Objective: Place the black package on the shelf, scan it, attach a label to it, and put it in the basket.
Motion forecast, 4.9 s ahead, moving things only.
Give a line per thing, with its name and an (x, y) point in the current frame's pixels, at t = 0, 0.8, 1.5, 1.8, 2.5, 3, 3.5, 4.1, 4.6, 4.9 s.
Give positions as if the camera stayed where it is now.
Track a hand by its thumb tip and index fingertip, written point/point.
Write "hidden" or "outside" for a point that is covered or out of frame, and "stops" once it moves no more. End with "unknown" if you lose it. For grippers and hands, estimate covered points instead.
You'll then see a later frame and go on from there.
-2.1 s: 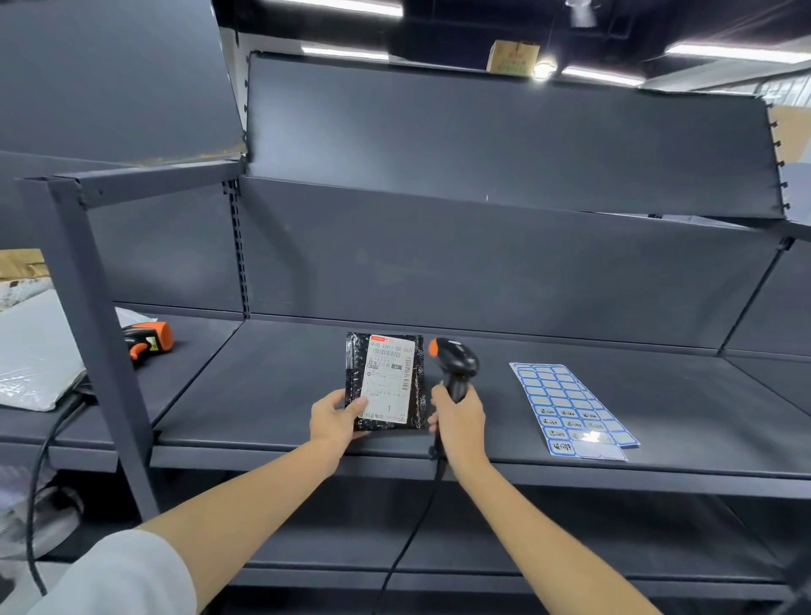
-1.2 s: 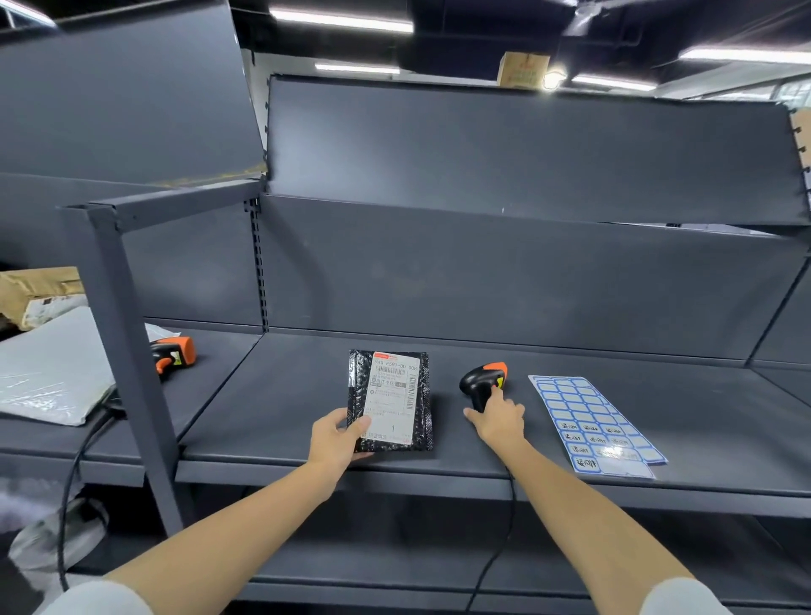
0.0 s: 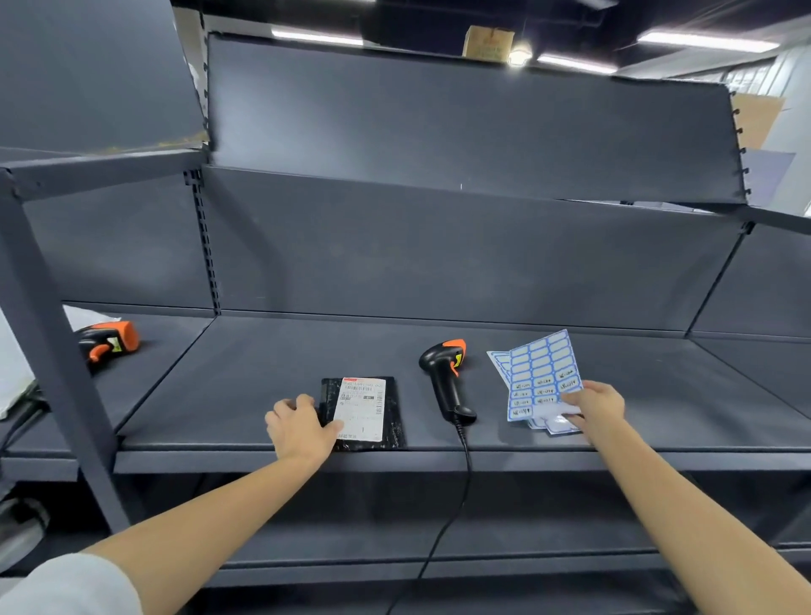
blue sticker sheet with handwritten labels: (542, 377) (386, 337) (344, 368) (330, 371) (322, 367) (316, 360) (323, 363) (331, 370) (287, 385) (285, 391)
small blue-bordered handwritten sticker: (520, 412) (369, 388) (351, 382) (351, 388) (355, 391) (351, 383) (358, 372) (370, 373) (395, 370) (389, 374)
left hand: (338, 416)/(311, 403) (358, 400)/(365, 390) (347, 394)/(352, 400) (348, 396)/(359, 398) (347, 396)/(357, 405) (340, 391)/(350, 396) (324, 386)/(332, 389) (310, 379)/(311, 382) (234, 408)/(236, 406) (227, 409)/(232, 414)
right hand: (563, 403)/(571, 391) (406, 370)/(419, 354) (370, 383)/(362, 375) (359, 384)/(353, 381) (361, 388)/(359, 397) (364, 379)/(357, 385) (372, 375)/(366, 379) (386, 373)/(381, 376) (410, 369)/(406, 373) (397, 366)/(398, 378)

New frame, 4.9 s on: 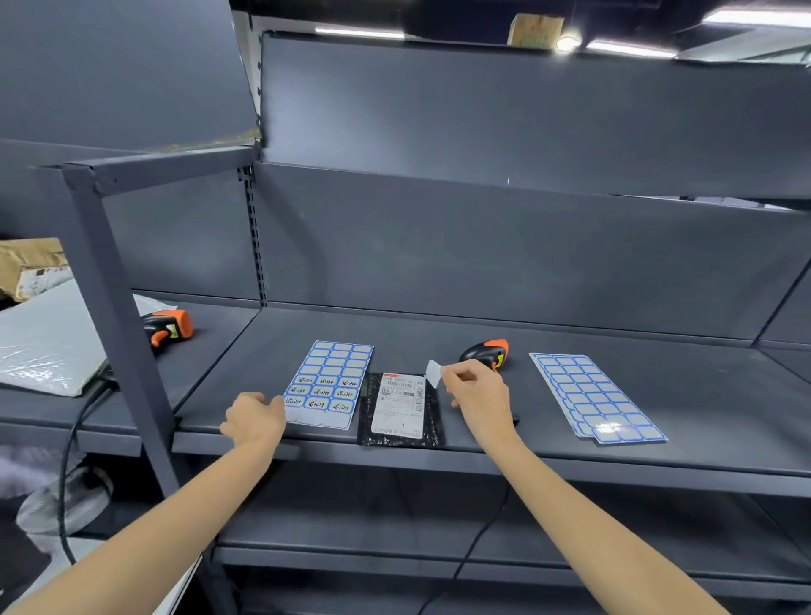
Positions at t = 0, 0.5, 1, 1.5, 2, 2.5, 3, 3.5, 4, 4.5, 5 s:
blue sticker sheet with handwritten labels: (328, 383) (328, 383) (328, 383) (328, 383) (326, 382) (327, 346) (398, 368) (568, 343) (596, 390) (594, 397) (594, 397)
small blue-bordered handwritten sticker: (433, 373) (420, 391) (407, 407) stops
left hand: (274, 398)/(278, 403) (297, 402)/(279, 403) (307, 414)/(274, 407) (308, 416)/(278, 412) (299, 414)/(279, 401) (312, 392)/(304, 378) (380, 398)/(373, 385) (455, 393)/(456, 384) (422, 401)/(422, 391) (379, 407)/(354, 393) (389, 426)/(370, 417)
right hand: (441, 365)/(441, 377) (429, 464)/(416, 432) (411, 411)/(413, 427) (414, 414)/(401, 411) (438, 395)/(430, 386) (410, 384)/(406, 375) (420, 385)/(421, 372) (599, 367)/(598, 356) (644, 414)/(643, 416) (523, 369)/(529, 355) (510, 399)/(513, 387)

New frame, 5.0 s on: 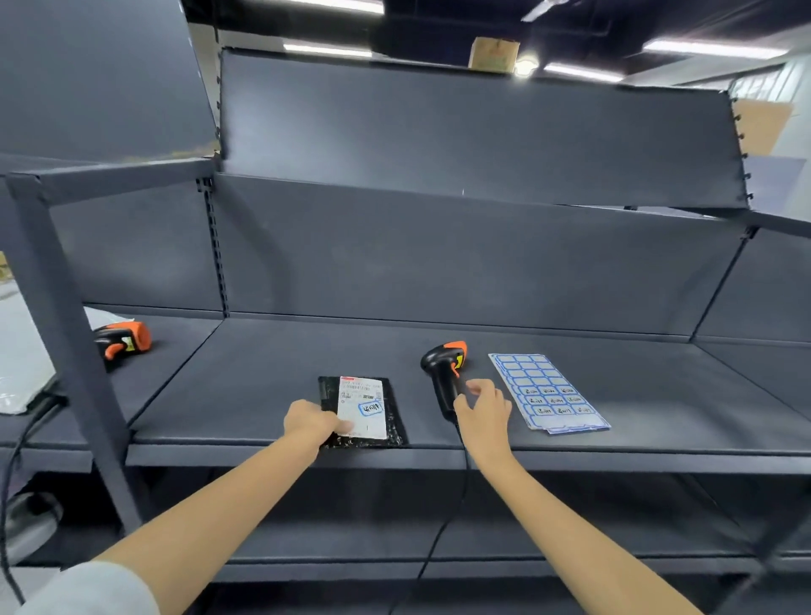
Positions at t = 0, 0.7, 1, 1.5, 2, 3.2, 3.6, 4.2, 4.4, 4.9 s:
black bubble package with shipping label: (361, 411) (385, 462) (476, 520) outside outside outside outside outside outside outside
small blue-bordered handwritten sticker: (370, 407) (398, 465) (490, 525) outside outside outside outside outside outside outside
left hand: (351, 428)/(332, 419) (357, 498)/(350, 475) (449, 563)/(443, 532) outside outside outside outside outside outside outside
right hand: (465, 396)/(469, 384) (476, 495)/(477, 482) (589, 572)/(580, 553) outside outside outside outside outside outside outside

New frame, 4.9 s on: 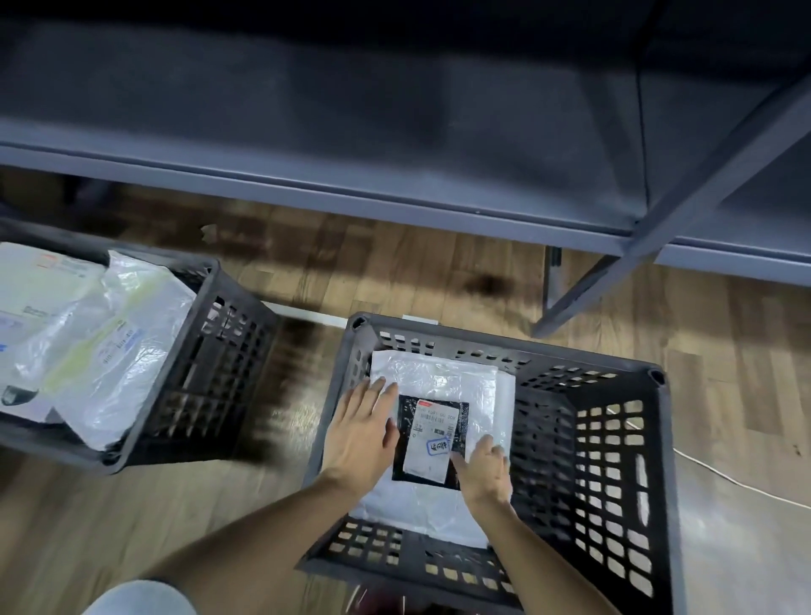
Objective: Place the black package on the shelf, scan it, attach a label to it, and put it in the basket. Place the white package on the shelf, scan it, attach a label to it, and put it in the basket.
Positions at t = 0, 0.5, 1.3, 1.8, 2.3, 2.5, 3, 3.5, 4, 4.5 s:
left hand: (390, 412)/(393, 376) (299, 375)/(301, 262) unknown
right hand: (453, 450)/(479, 444) (572, 414)/(563, 349) unknown

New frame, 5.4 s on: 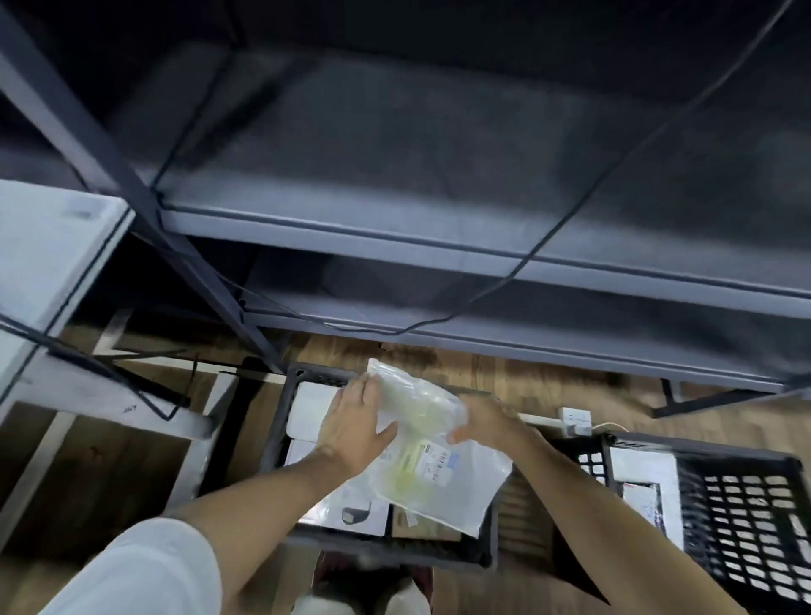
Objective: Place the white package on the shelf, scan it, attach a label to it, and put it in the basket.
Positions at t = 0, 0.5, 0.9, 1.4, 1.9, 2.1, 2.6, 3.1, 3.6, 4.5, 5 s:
white plastic package with yellow tape: (431, 450) (449, 380) (393, 27) hidden outside outside outside stops
left hand: (398, 418)/(379, 371) (414, 314)/(368, 255) outside unknown
right hand: (445, 440)/(450, 413) (470, 328)/(460, 269) unknown

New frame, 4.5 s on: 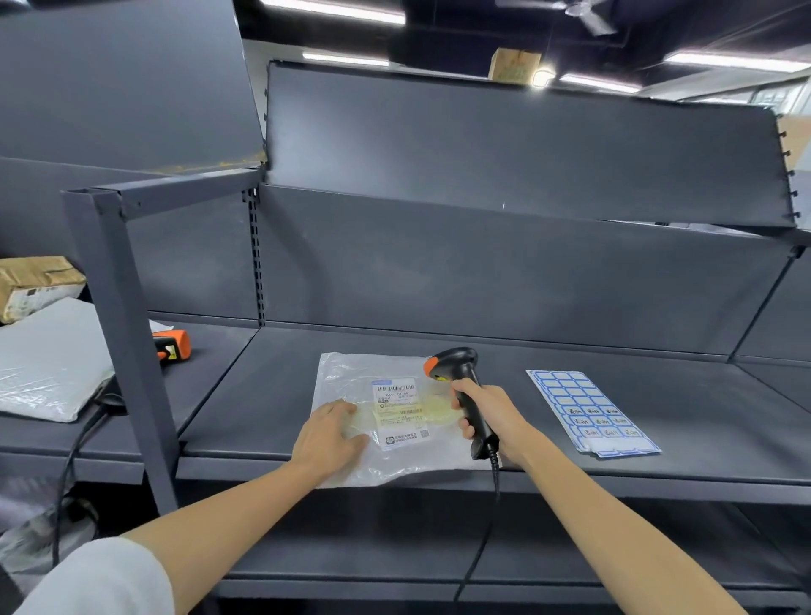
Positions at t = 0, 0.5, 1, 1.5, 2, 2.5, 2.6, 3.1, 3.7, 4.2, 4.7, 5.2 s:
black and orange barcode scanner: (464, 388) (509, 395) (508, 391) (514, 399) stops
blue sticker sheet with handwritten labels: (590, 412) (590, 412) (590, 412) (590, 412) (590, 412) (608, 412) (607, 404) (609, 373) (486, 357) (393, 357) (360, 403) (369, 404)
left hand: (365, 430)/(351, 400) (363, 431)/(351, 401) (360, 430)/(354, 402) (401, 441)/(398, 414) (441, 424)/(429, 400) (462, 423)/(447, 402) (460, 420)/(445, 399) (465, 418)/(452, 400) (491, 388)/(479, 391) (407, 408)/(400, 389) (365, 424)/(364, 405) (384, 427)/(379, 403)
right hand: (451, 388)/(453, 398) (498, 421)/(511, 399) (507, 406)/(520, 396) (576, 449)/(581, 437) (626, 429)/(642, 433) (645, 435)/(654, 442) (649, 430)/(651, 432) (651, 408)/(653, 401) (520, 399)/(512, 390) (438, 401)/(438, 399) (396, 408)/(389, 399) (404, 417)/(400, 408)

